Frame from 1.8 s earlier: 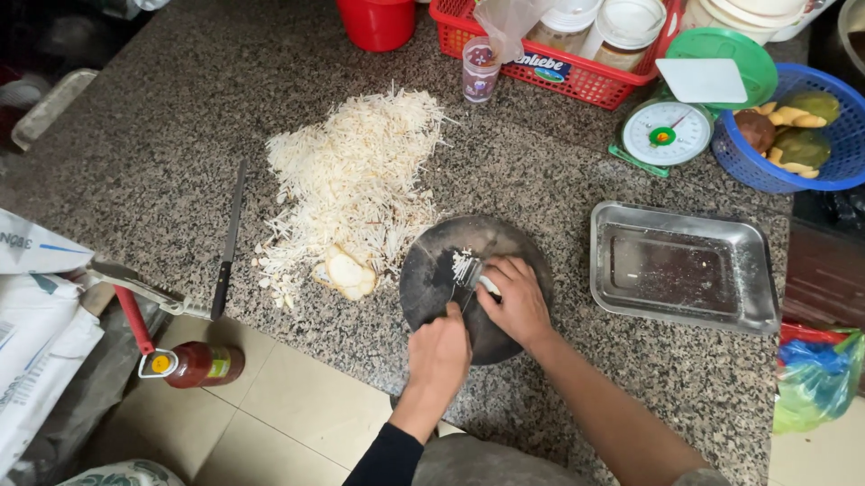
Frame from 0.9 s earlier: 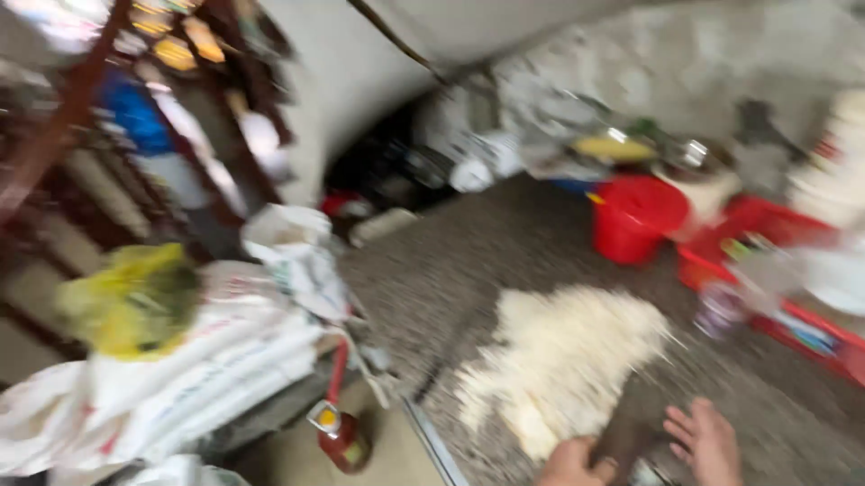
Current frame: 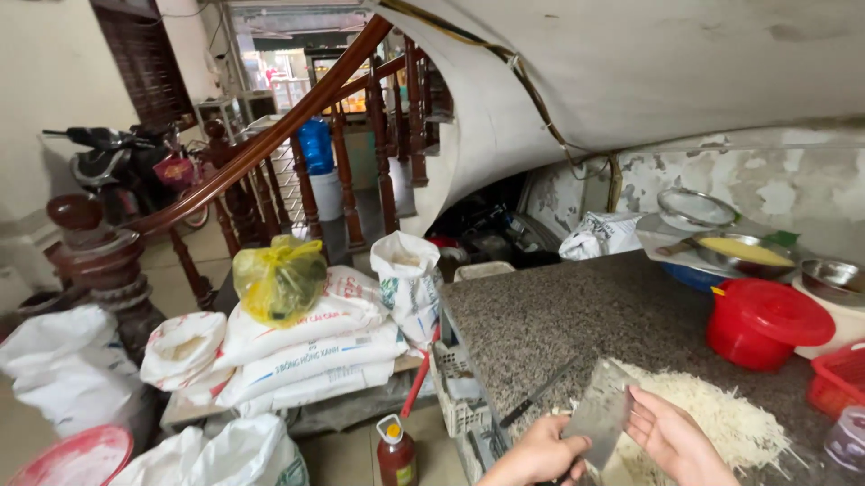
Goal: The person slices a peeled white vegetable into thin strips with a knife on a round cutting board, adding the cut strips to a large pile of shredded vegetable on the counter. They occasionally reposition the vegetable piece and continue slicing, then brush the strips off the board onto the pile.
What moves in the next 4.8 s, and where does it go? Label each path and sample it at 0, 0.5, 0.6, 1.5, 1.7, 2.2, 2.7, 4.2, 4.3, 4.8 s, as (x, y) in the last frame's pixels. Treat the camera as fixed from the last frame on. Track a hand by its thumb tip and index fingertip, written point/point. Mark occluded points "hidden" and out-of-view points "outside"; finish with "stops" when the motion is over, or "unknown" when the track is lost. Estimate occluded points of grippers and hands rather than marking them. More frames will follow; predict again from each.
steel cleaver with black handle: (596, 418) (594, 480) (596, 481) (640, 466) outside outside outside outside outside outside
left hand: (591, 444)/(597, 443) outside outside outside outside outside outside outside outside outside
right hand: (637, 388)/(625, 389) (629, 438)/(622, 439) (632, 442)/(625, 443) outside outside outside outside outside stops

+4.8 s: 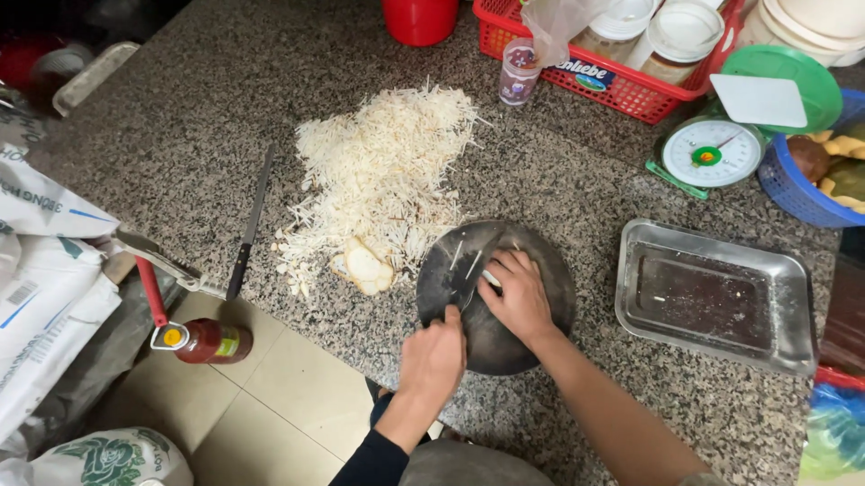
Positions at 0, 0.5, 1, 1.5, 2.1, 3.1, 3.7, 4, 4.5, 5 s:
steel cleaver with black handle: (468, 282) (472, 271) (468, 278) (467, 275) (478, 272) (472, 284) (475, 267) (470, 282) (478, 267) (475, 283)
left hand: (452, 332)/(449, 322) (456, 315)/(455, 305) (452, 328)/(451, 315) (456, 314)/(451, 310) (456, 320)/(458, 308) (457, 333)/(452, 323) (456, 312)/(451, 307) (459, 331)/(453, 321) (462, 315)/(461, 303) (457, 337)/(455, 324)

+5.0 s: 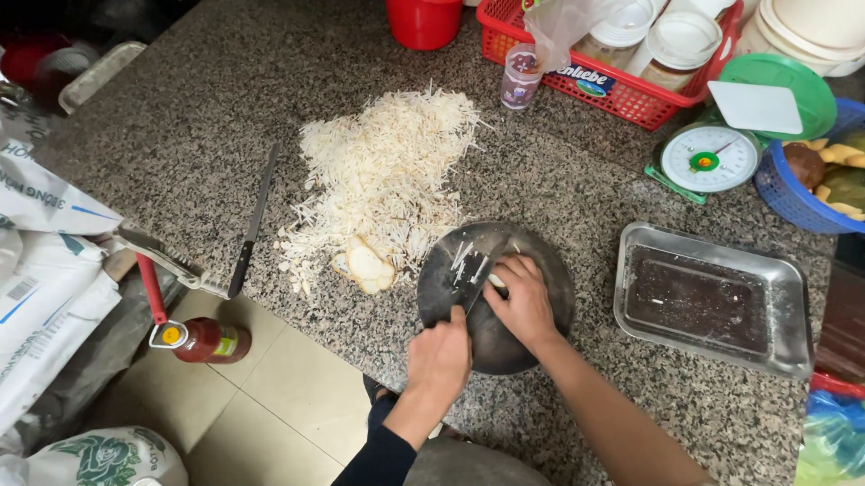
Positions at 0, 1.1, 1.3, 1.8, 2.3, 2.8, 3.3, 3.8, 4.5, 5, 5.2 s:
steel cleaver with black handle: (473, 282) (473, 286) (483, 275) (473, 279) (480, 281) (475, 275) (480, 282) (477, 276) (492, 268) (483, 286) (483, 287)
left hand: (455, 335)/(453, 323) (453, 335)/(451, 322) (459, 326)/(459, 314) (455, 321)/(453, 310) (464, 332)/(461, 320) (457, 318)/(454, 309) (462, 331)/(460, 319) (458, 325)/(457, 312) (470, 321)/(471, 308) (461, 338)/(461, 322) (461, 339)/(460, 320)

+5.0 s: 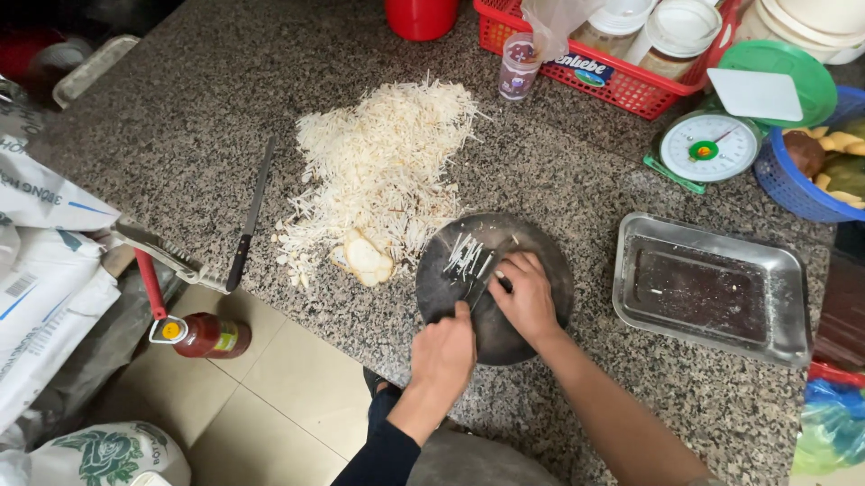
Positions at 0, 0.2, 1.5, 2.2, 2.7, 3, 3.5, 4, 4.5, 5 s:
steel cleaver with black handle: (480, 278) (480, 279) (486, 274) (487, 256) (490, 273) (498, 257) (491, 276) (498, 257) (488, 274) (497, 256)
left hand: (458, 330)/(458, 314) (458, 331)/(457, 312) (465, 326)/(465, 311) (467, 299)/(466, 290) (469, 326)/(468, 309) (476, 308)/(477, 293) (466, 330)/(466, 313) (475, 312)/(476, 297) (466, 321)/(466, 309) (479, 318)/(474, 289)

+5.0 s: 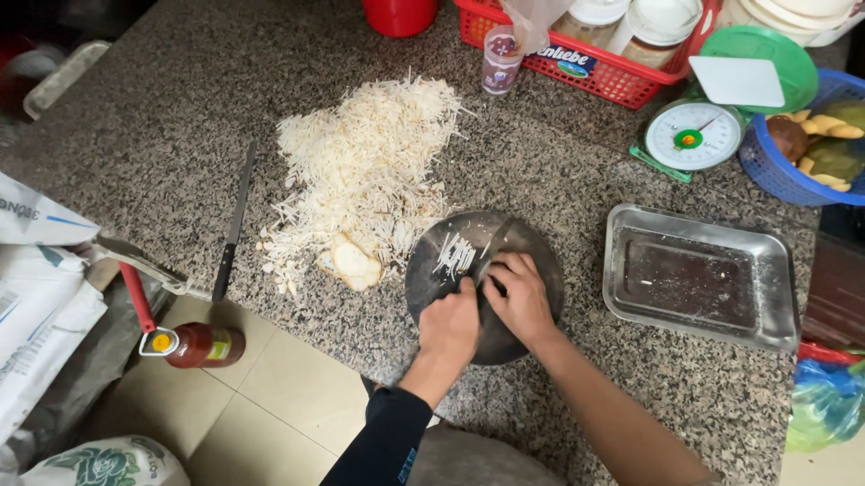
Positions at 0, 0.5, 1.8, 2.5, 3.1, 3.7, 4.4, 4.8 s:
steel cleaver with black handle: (485, 255) (477, 275) (486, 263) (472, 264) (466, 263) (461, 263) (469, 275) (479, 276)
left hand: (469, 318)/(463, 290) (460, 326)/(458, 313) (467, 318)/(465, 300) (454, 312)/(449, 297) (454, 310)/(447, 302) (451, 310)/(443, 305) (457, 319)/(448, 309) (463, 325)/(457, 314)

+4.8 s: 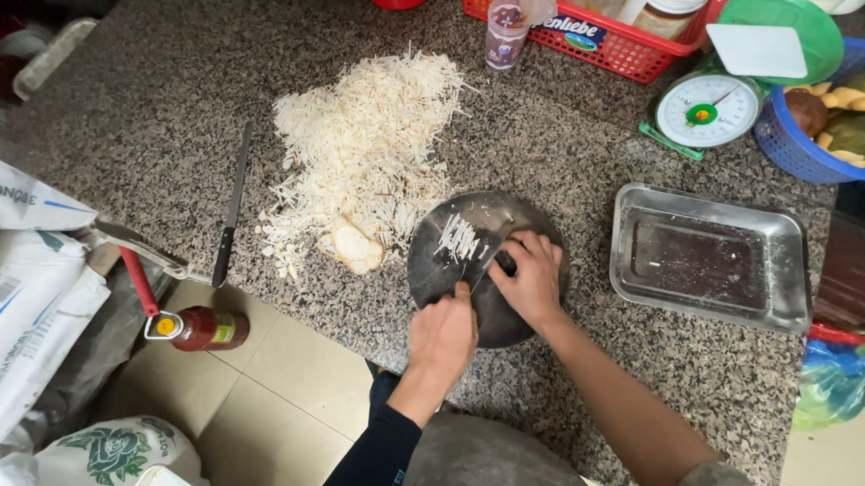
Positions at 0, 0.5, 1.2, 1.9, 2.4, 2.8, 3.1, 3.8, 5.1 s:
left hand: (465, 307)/(459, 297) (461, 311)/(460, 294) (463, 309)/(462, 292) (469, 315)/(463, 293) (471, 299)/(471, 284) (468, 313)/(466, 298) (474, 304)/(471, 285) (467, 317)/(466, 298) (470, 300)/(468, 288)

